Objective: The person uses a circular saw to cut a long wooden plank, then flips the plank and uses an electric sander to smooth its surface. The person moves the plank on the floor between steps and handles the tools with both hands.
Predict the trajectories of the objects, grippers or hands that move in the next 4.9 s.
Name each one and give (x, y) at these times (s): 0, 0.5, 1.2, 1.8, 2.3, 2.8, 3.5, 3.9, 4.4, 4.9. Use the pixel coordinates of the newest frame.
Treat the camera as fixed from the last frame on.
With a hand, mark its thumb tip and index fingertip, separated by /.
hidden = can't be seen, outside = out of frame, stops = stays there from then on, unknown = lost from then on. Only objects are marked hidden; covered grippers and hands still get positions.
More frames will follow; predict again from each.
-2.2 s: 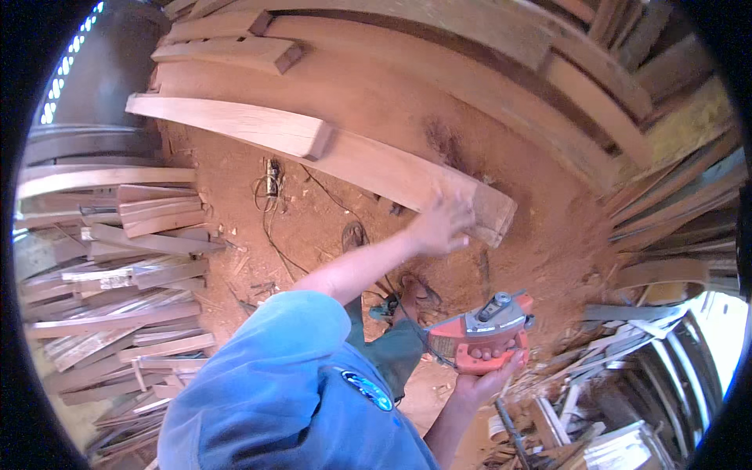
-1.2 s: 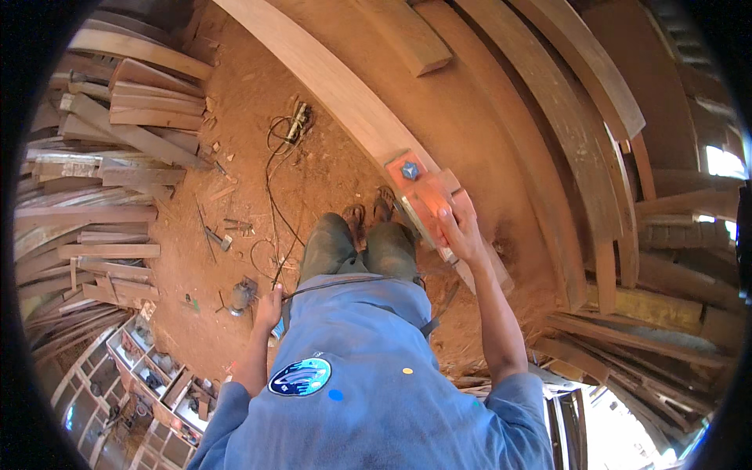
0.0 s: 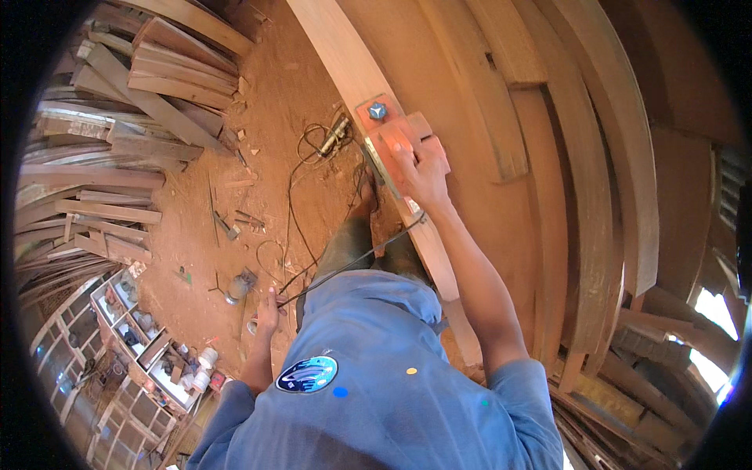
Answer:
orange electric hand planer: (397, 147) (361, 87) (457, 278) (383, 121) (314, 4) (372, 117) (451, 266) (417, 180) (363, 76) (325, 15)
black power cord: (341, 269) (321, 224) (364, 307) (350, 254) (320, 155) (344, 242) (366, 301) (359, 267) (338, 224) (276, 161)
left hand: (270, 288)/(284, 302) (245, 268)/(262, 276) (299, 286)/(307, 298) (271, 267)/(284, 282) (262, 222)/(282, 229) (269, 269)/(279, 280) (299, 283)/(306, 295) (287, 283)/(296, 296) (264, 232)/(277, 250) (175, 155)/(189, 161)
right hand: (396, 146)/(402, 145) (355, 66)/(360, 78) (467, 304)/(460, 296) (386, 114)/(387, 133) outside (375, 96)/(376, 115) (458, 288)/(455, 277) (421, 177)/(420, 192) (357, 68)/(361, 87) (323, 6)/(330, 22)

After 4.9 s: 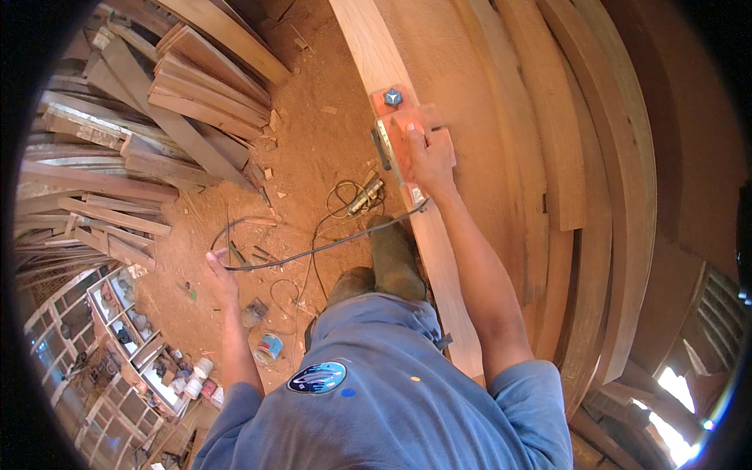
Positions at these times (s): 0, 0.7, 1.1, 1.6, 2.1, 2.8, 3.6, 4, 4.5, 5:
orange electric hand planer: (408, 136) (363, 29) outside (360, 44) (406, 140) (361, 22) outside outside outside outside
black power cord: (317, 249) (327, 179) (308, 104) (277, 144) (296, 225) (269, 118) (295, 81) (290, 50) outside (277, 67)
left hand: (213, 254)/(227, 253) (248, 205)/(262, 221) (240, 169)/(258, 179) (247, 226)/(262, 231) (257, 237)/(268, 252) (215, 162)/(228, 185) (218, 107)/(229, 126) (223, 71)/(233, 90) (228, 21)/(242, 34) (247, 35)/(246, 55)
right hand: (409, 126)/(411, 145) (359, 11)/(370, 27) outside (364, 23)/(364, 28) (415, 154)/(413, 163) (357, 24)/(363, 36) outside outside outside outside

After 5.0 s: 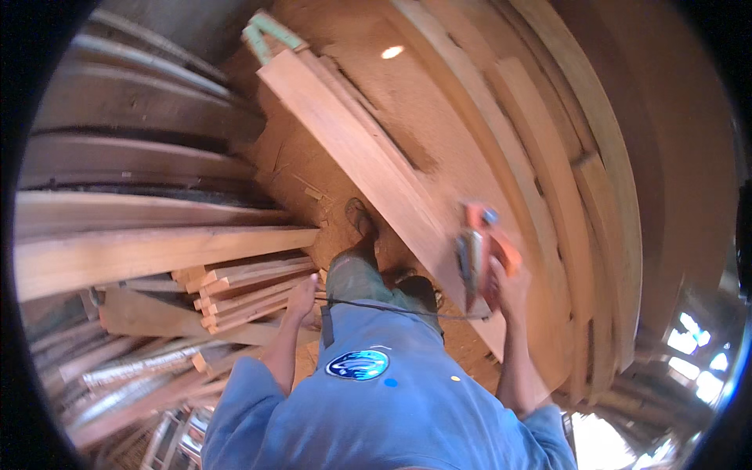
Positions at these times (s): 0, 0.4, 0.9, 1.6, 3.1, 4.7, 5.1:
orange electric hand planer: (483, 254) (509, 394) (447, 408) (529, 423) (554, 372) (523, 317) (527, 317)
black power cord: (376, 308) (426, 334) (441, 335) (489, 379) (497, 381) (487, 351) (463, 371)
left hand: (312, 277)/(318, 289) (422, 257)/(406, 264) (467, 290)/(456, 288) (505, 345)/(490, 343) (477, 390)/(471, 391) (463, 387)/(461, 389) (457, 387)/(460, 385)
right hand: (492, 263)/(498, 243) (513, 405)/(511, 404) (446, 419)/(441, 415) (527, 427)/(522, 426) (558, 374)/(553, 373) (525, 315)/(520, 313) (532, 315)/(526, 306)

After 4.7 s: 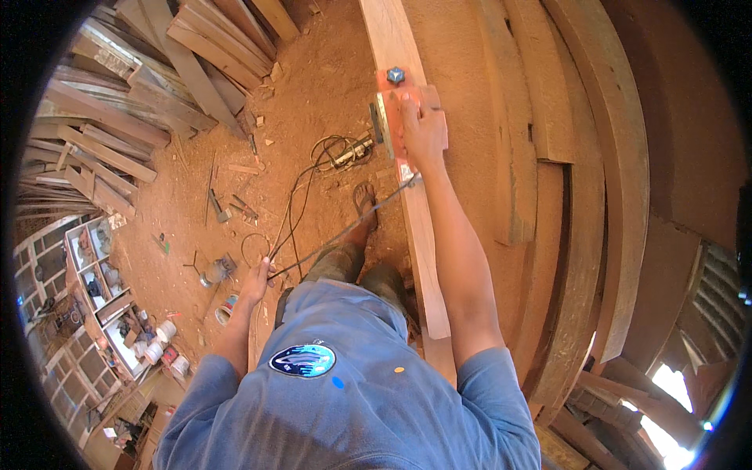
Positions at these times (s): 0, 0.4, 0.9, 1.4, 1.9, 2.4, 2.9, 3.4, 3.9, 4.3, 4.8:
orange electric hand planer: (405, 120) (409, 106) (429, 219) (400, 81) (383, 28) outside outside outside outside outside outside
black power cord: (341, 233) (285, 237) (345, 290) (343, 224) (337, 169) (324, 117) (314, 66) (307, 27) (312, 11) outside outside
left hand: (266, 258)/(271, 274) (258, 250)/(272, 264) (263, 259)/(271, 275) (258, 236)/(269, 255) (251, 200)/(264, 219) (241, 140)/(252, 162) (232, 85)/(240, 108) (228, 47)/(236, 69) (238, 28)/(244, 48) outside/(242, 15) outside
right hand: (405, 99)/(404, 114) (415, 84)/(412, 84) (438, 234)/(431, 251) (406, 72)/(404, 100) (389, 13)/(390, 37) outside outside outside outside outside outside

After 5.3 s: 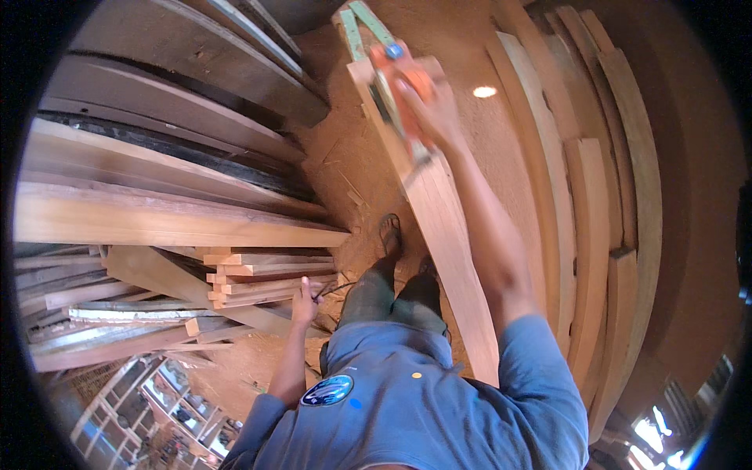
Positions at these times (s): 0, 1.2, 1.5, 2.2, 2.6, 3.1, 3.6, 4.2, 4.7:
orange electric hand planer: (404, 96) (447, 418) (435, 418) (441, 411) (460, 375) (473, 379) (471, 375) (473, 379) (463, 370)
black power cord: (337, 288) (422, 351) (429, 356) (404, 367) (414, 371) (433, 382) (432, 380) (432, 385) (408, 393)
left hand: (304, 277)/(320, 286) (459, 304)/(442, 297) (471, 322)/(458, 314) (411, 327)/(399, 324) (383, 350)/(375, 354) (403, 371)/(397, 376) (398, 375)/(394, 382) (397, 396)/(397, 401) (391, 398)/(392, 402)
right hand: (404, 88)/(411, 82) (442, 423)/(443, 424) (431, 423)/(431, 423) (436, 411)/(432, 412) (458, 380)/(457, 377) (475, 386)/(474, 382) (472, 382)/(472, 376) (471, 382)/(473, 370) (461, 373)/(461, 360)

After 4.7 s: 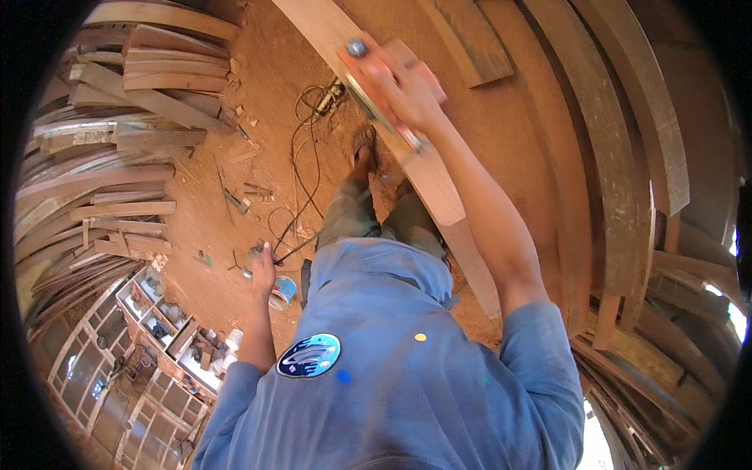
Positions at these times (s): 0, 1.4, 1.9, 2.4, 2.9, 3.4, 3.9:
orange electric hand planer: (387, 87) (349, 46) (302, 0) outside outside outside outside
black power cord: (308, 241) (320, 171) (290, 133) (275, 102) (260, 73) (237, 53) (225, 28)
left hand: (264, 243)/(276, 261) (241, 159)/(245, 184) (217, 127)/(221, 152) (206, 117)/(213, 138) (198, 105)/(207, 124) (178, 78)/(186, 93) (167, 59)/(175, 73)
right hand: (372, 73)/(378, 58) (343, 50)/(354, 58) (295, 3)/(305, 10) outside outside outside outside

